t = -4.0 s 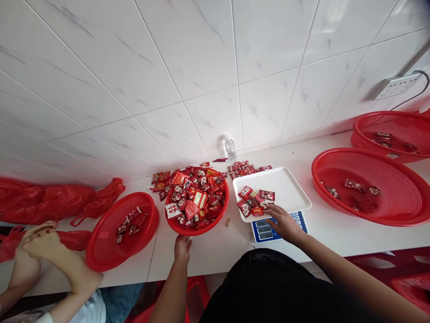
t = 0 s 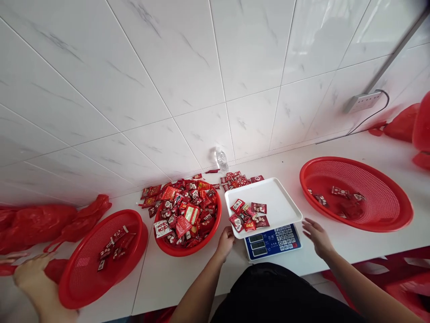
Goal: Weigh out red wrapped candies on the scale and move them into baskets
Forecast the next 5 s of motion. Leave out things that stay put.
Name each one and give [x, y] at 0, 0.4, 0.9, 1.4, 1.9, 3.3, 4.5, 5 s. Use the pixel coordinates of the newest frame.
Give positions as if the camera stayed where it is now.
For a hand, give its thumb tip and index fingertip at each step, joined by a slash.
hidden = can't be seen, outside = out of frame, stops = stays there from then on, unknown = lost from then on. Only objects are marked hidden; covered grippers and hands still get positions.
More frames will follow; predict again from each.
bunch of red wrapped candies: [248, 216] [248, 216] [248, 216] [244, 217] [247, 213] [243, 211] [232, 231] [236, 229]
left hand: [236, 235]/[235, 230] [220, 247]/[226, 244] [223, 249]/[226, 248] [240, 229]/[238, 215] [246, 222]/[239, 200] [239, 206]/[244, 204] [229, 220]/[233, 219] [234, 216]/[237, 216]
right hand: [305, 222]/[304, 220] [263, 224]/[259, 214] [258, 218]/[254, 211] [256, 216]/[254, 208] [251, 229]/[248, 207] [249, 211]/[249, 211] [246, 211]/[242, 206] [253, 200]/[254, 199]

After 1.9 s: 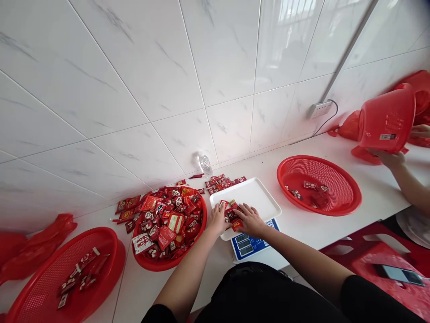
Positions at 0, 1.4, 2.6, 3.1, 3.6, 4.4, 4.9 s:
bunch of red wrapped candies: [232, 215] [228, 214] [219, 235] [222, 232] [239, 237] [239, 232] [242, 235]
left hand: [232, 225]/[225, 203] [224, 210]/[229, 207] [215, 225]/[219, 223] [220, 220]/[222, 220] [239, 232]/[233, 226] [231, 216]/[231, 215] [231, 216]/[235, 215]
right hand: [237, 231]/[233, 210] [233, 213]/[233, 214] [231, 214]/[228, 209] [238, 202]/[238, 201] [234, 224]/[233, 224] [235, 219]/[231, 225] [243, 218]/[233, 225]

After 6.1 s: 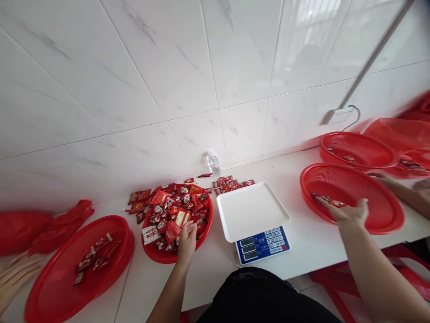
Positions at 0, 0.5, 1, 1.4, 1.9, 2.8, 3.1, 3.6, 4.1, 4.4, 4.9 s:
bunch of red wrapped candies: [304, 214] [330, 206] stops
handful of red and orange candies: hidden hidden [197, 225] [192, 218] [241, 217] [236, 220] stops
red candy packets with white labels: hidden hidden hidden hidden hidden hidden [199, 226] [210, 217] [213, 212] [209, 233] [216, 243]
left hand: [196, 224]/[195, 221] [204, 235]/[194, 224] [203, 228]/[199, 222] [198, 219]/[195, 211] [237, 217]/[233, 208] [202, 231]/[200, 217] [201, 229]/[200, 224] [213, 217]/[210, 214] [221, 211]/[217, 210] [214, 227]/[213, 226] [219, 240]/[218, 238]

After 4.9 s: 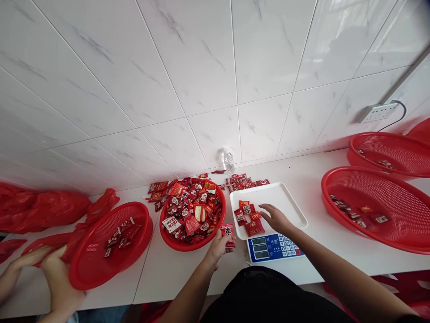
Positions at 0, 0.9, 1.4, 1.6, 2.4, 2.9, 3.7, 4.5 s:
red candy packets with white labels: [228, 236] [277, 255] [256, 231] [253, 236] [215, 230] [192, 227] hidden hidden
dark red candy packet: hidden hidden hidden hidden [251, 231] [253, 229] [250, 231] [263, 222]
left hand: [232, 234]/[230, 232] [274, 251]/[269, 252] [243, 248]/[241, 244] [233, 247]/[233, 245] [212, 234]/[211, 229] [203, 232]/[201, 224] [210, 219]/[213, 211] [247, 227]/[248, 220]
right hand: [260, 213]/[258, 208] [275, 243]/[278, 250] [262, 227]/[262, 231] [258, 233]/[258, 238] [248, 249]/[249, 251] [253, 230]/[256, 223] [255, 236]/[253, 228] [267, 227]/[269, 221]

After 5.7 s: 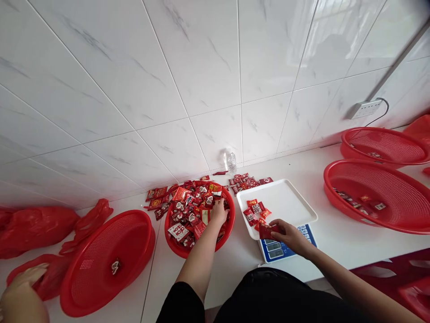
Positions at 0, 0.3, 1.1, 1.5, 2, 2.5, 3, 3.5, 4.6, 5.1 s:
dark red candy packet: [267, 231] [278, 227] [291, 225] [267, 246] [246, 260] [270, 225] [270, 222] stops
small orange-red candy: hidden hidden hidden hidden hidden hidden [260, 226] [258, 227] [251, 250] [250, 250]
small dark red candy: hidden hidden hidden hidden [266, 213] [285, 217] [271, 224] [272, 232] [268, 223] [270, 225]
left hand: [227, 209]/[225, 201] [223, 204]/[224, 201] [274, 227]/[269, 214] [260, 236]/[259, 237] [239, 244]/[239, 246] [259, 218]/[257, 211] [255, 226]/[256, 219] [242, 252]/[241, 248] [253, 253]/[253, 256] [251, 252]/[252, 256]
right hand: [273, 232]/[270, 227] [282, 229]/[279, 224] [291, 226]/[288, 220] [273, 227]/[268, 223] [265, 214]/[264, 203] [282, 219]/[280, 216] [273, 228]/[267, 219] [271, 237]/[263, 226] [270, 223]/[261, 212] [255, 220]/[253, 208]

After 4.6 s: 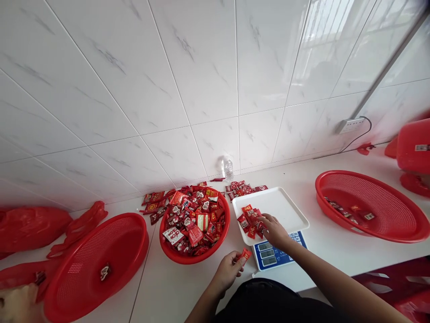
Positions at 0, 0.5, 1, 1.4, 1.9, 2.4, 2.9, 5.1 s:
small orange-red candy: [245, 256] [244, 255] [243, 255] [252, 262] [251, 259] [251, 255] [247, 251] [200, 232]
left hand: [246, 257]/[246, 261] [244, 257]/[245, 261] [245, 257]/[244, 261] [259, 265]/[258, 270] [257, 263]/[258, 267] [255, 261]/[254, 267] [249, 251]/[248, 261] [201, 232]/[201, 226]
right hand: [264, 229]/[256, 218] [250, 226]/[248, 214] [247, 220]/[246, 210] [258, 262]/[263, 271] [253, 256]/[258, 273] [253, 254]/[263, 263] [259, 249]/[265, 260] unknown

